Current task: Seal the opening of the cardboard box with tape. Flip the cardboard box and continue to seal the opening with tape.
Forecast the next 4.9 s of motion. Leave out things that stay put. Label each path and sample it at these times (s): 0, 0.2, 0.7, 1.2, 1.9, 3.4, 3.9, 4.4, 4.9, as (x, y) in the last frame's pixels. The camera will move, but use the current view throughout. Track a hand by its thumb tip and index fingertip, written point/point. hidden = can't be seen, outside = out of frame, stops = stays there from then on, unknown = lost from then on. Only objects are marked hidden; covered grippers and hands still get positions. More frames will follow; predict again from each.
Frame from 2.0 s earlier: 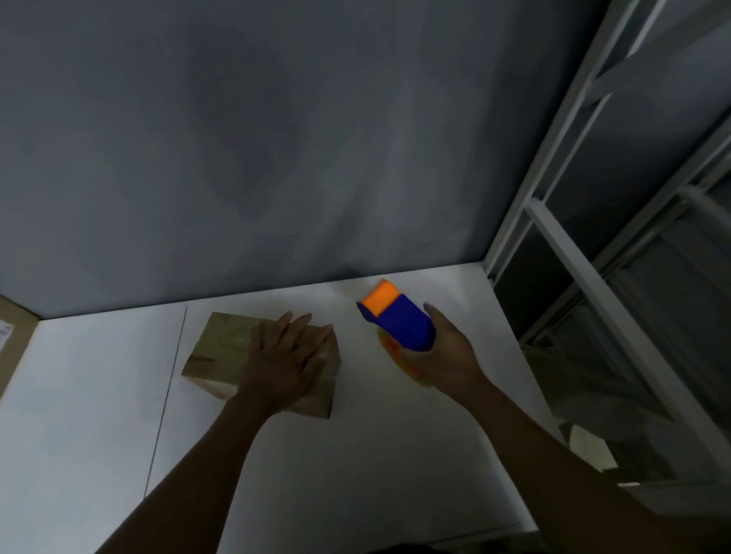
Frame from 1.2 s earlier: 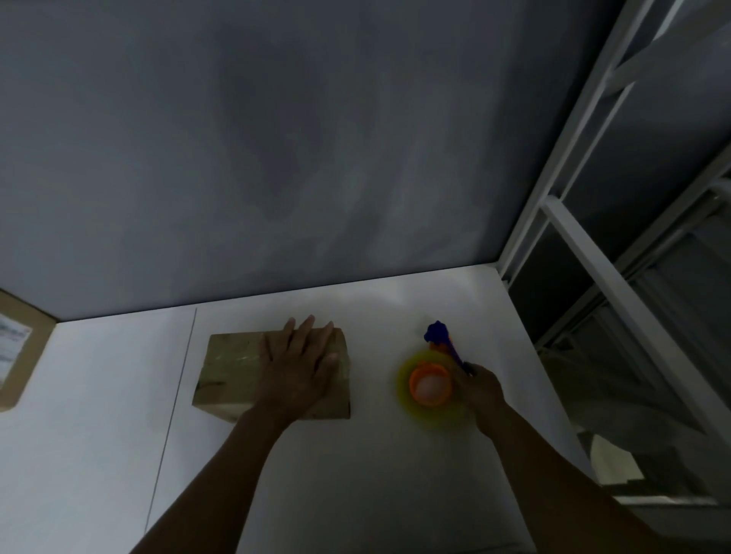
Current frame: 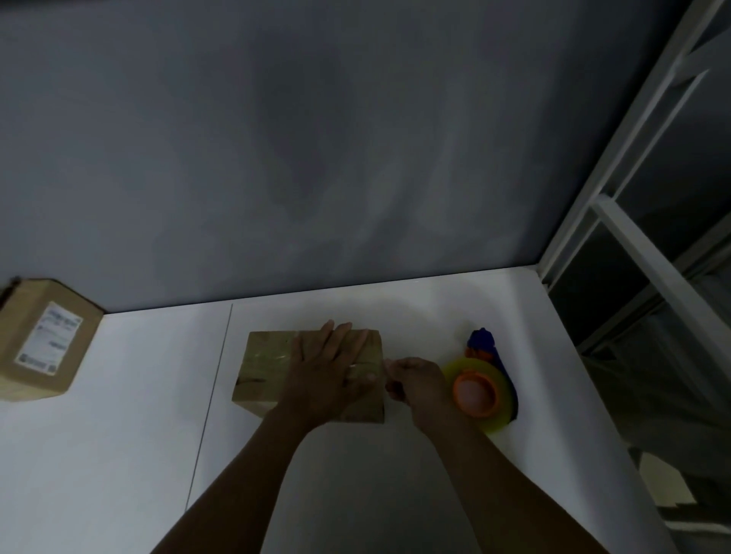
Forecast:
small oblong taped cardboard box: (308, 375) (309, 374) (307, 374) (303, 380) (317, 386) (354, 347) (358, 349) (349, 370) (349, 370)
blue and orange tape dispenser with yellow tape roll: (479, 385) (479, 385) (479, 385) (479, 385) (479, 385) (476, 383) (476, 373) (472, 350) (420, 336)
left hand: (371, 372)/(361, 338) (364, 367)/(357, 337) (359, 364)/(355, 327) (307, 382)/(303, 360) (297, 385)/(256, 346) (351, 367)/(343, 334) (353, 364)/(345, 340) (419, 340)/(422, 324) (365, 308)/(389, 306)
right hand: (384, 364)/(387, 371) (378, 362)/(377, 376) (357, 373)/(379, 340) (331, 398)/(325, 364) (366, 365)/(373, 332) (446, 424)/(463, 396) (466, 405)/(468, 377) (551, 334)/(494, 325) (467, 311)/(453, 321)

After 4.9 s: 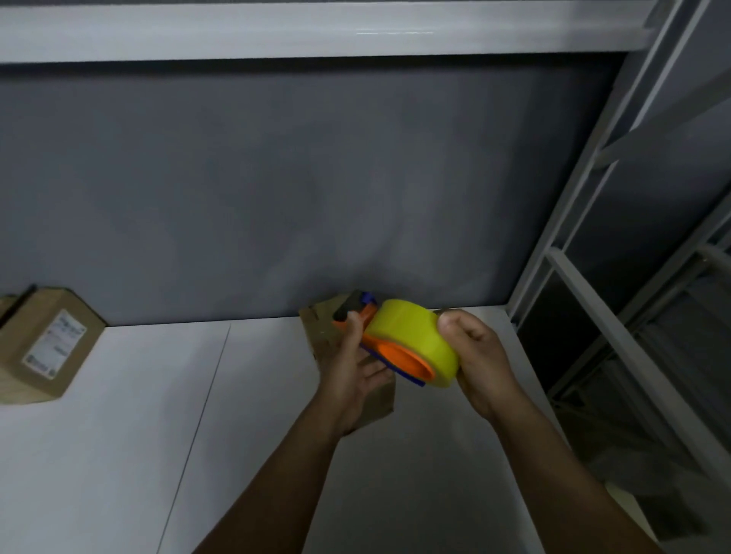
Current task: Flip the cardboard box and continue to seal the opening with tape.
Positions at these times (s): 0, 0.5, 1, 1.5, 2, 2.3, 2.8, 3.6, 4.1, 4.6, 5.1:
blue and orange tape dispenser with yellow tape roll: (402, 340) (384, 350) (401, 358) (408, 353) (405, 354) (400, 357) (412, 357) (398, 373) (416, 365) (398, 359) (398, 375)
left hand: (360, 315)/(378, 321) (346, 325)/(350, 336) (344, 339)/(337, 346) (330, 323)/(342, 344) (341, 342)/(339, 352) (333, 348)/(333, 360) (329, 344)/(332, 354) (312, 353)/(312, 351) (311, 377)/(325, 369) (341, 360)/(325, 349) (341, 375)/(329, 361)
right hand: (437, 315)/(428, 327) (407, 340)/(414, 339) (434, 343)/(430, 340) (441, 338)/(438, 336) (442, 328)/(437, 329) (432, 337)/(438, 320) (468, 326)/(439, 340) (427, 396)/(421, 361) (449, 395)/(440, 348) (420, 379)/(423, 328) (408, 374)/(420, 355)

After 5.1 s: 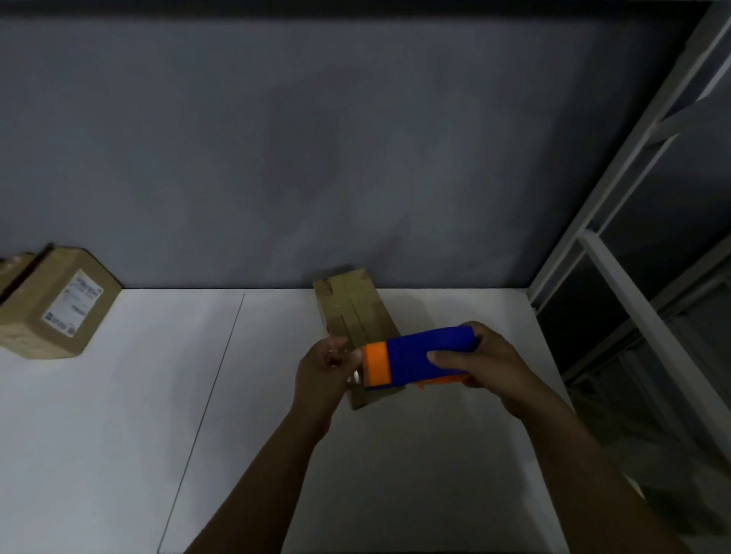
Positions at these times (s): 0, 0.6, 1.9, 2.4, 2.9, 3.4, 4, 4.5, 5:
small oblong taped cardboard box: (360, 336) (360, 336) (360, 336) (360, 336) (361, 334) (364, 331) (377, 329) stops
blue and orange tape dispenser with yellow tape roll: (420, 356) (417, 327) (396, 337) (396, 337) (394, 338) (399, 337) (395, 347) (425, 346) (433, 348)
left hand: (358, 351)/(345, 336) (354, 352)/(350, 355) (334, 370)/(338, 378) (318, 376)/(304, 370) (364, 415)/(339, 359) (350, 348)/(348, 329) (350, 339)/(350, 328) (349, 341)/(350, 325) (353, 339)/(355, 322)
right hand: (428, 355)/(440, 335) (419, 313)/(435, 307) (392, 325)/(414, 315) (391, 321)/(415, 304) (389, 323)/(413, 310) (404, 352)/(421, 304) (399, 377)/(392, 320) (432, 366)/(421, 313) (437, 372)/(424, 316)

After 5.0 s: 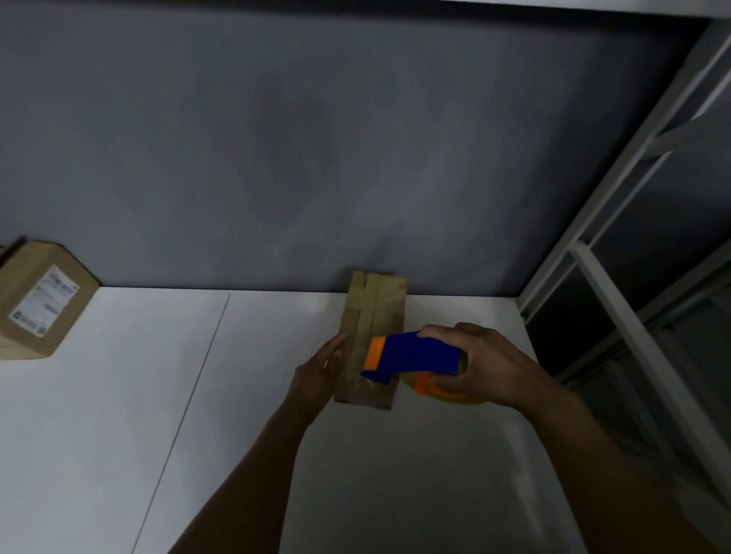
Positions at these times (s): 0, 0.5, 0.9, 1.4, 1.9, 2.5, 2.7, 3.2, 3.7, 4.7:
blue and orange tape dispenser with yellow tape roll: (421, 361) (434, 369) (441, 368) (440, 366) (444, 371) (471, 383) (463, 386) (455, 391) (456, 387) (520, 425)
left hand: (340, 348)/(343, 330) (340, 348)/(343, 330) (345, 345)/(347, 329) (377, 373)/(375, 356) (382, 404)/(375, 347) (379, 405)/(377, 349) (381, 402)/(378, 351) (392, 358)/(389, 327) stops
right hand: (426, 386)/(414, 328) (447, 392)/(439, 339) (459, 395)/(449, 344) (459, 387)/(441, 341) (453, 394)/(440, 341) (482, 408)/(470, 356) (469, 409)/(458, 358) (463, 427)/(450, 368) (461, 410)/(450, 357) (483, 416)/(478, 402)

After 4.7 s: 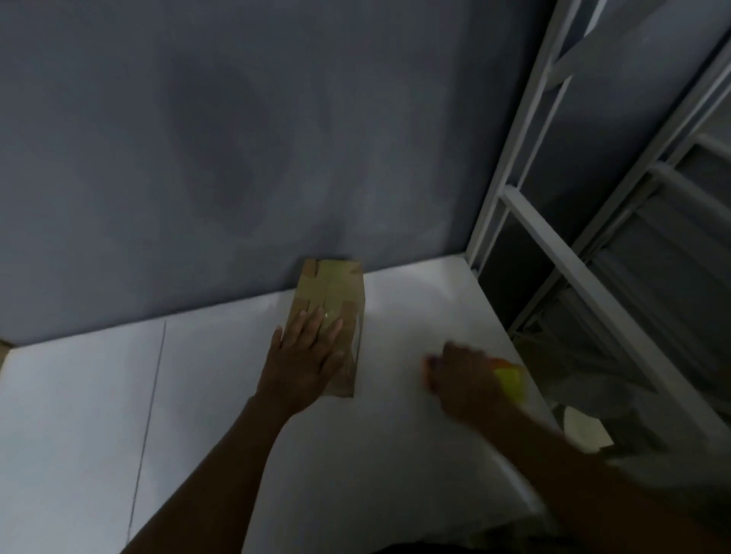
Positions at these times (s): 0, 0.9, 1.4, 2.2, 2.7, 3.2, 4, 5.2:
small oblong taped cardboard box: (327, 327) (308, 335) (309, 342) (306, 347) (305, 348) (306, 346) (304, 349) (300, 348)
blue and orange tape dispenser with yellow tape roll: (480, 380) (407, 365) (412, 373) stops
left hand: (338, 347)/(334, 319) (332, 356)/(321, 326) (310, 355)/(306, 338) (297, 375)/(300, 349) unknown
right hand: (445, 381)/(439, 368) (419, 359)/(423, 361) (368, 347)/(369, 332) (345, 367)/(342, 367) (331, 374)/(322, 343) (336, 381)/(329, 358) (351, 382)/(334, 353) (315, 397)/(316, 386)

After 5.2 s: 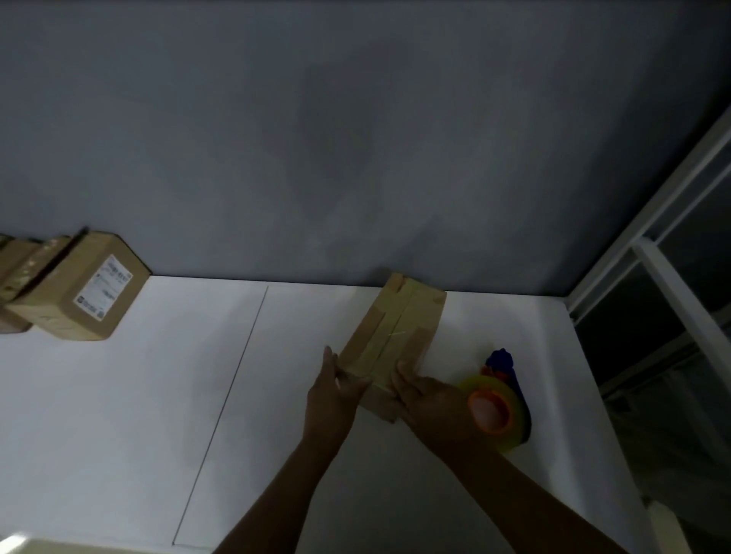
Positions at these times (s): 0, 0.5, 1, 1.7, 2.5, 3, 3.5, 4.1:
small oblong taped cardboard box: (391, 344) (394, 351) (385, 360) (386, 344) (396, 353) stops
blue and orange tape dispenser with yellow tape roll: (493, 404) (493, 404) (493, 404) (493, 404) (507, 390) (482, 367) (476, 363) (469, 356)
left hand: (370, 376)/(336, 345) (391, 396)/(381, 341) (346, 337)/(341, 324) (392, 353)/(373, 328) (400, 360)/(385, 346) (404, 319)/(409, 325) (396, 322)/(393, 323) (379, 321)/(382, 327)
right hand: (396, 394)/(395, 385) (416, 338)/(432, 309) (422, 374)/(419, 372) (428, 391)/(431, 354) (514, 379)/(513, 368) (555, 329)/(516, 324) (536, 322)/(500, 327) (520, 315)/(496, 328)

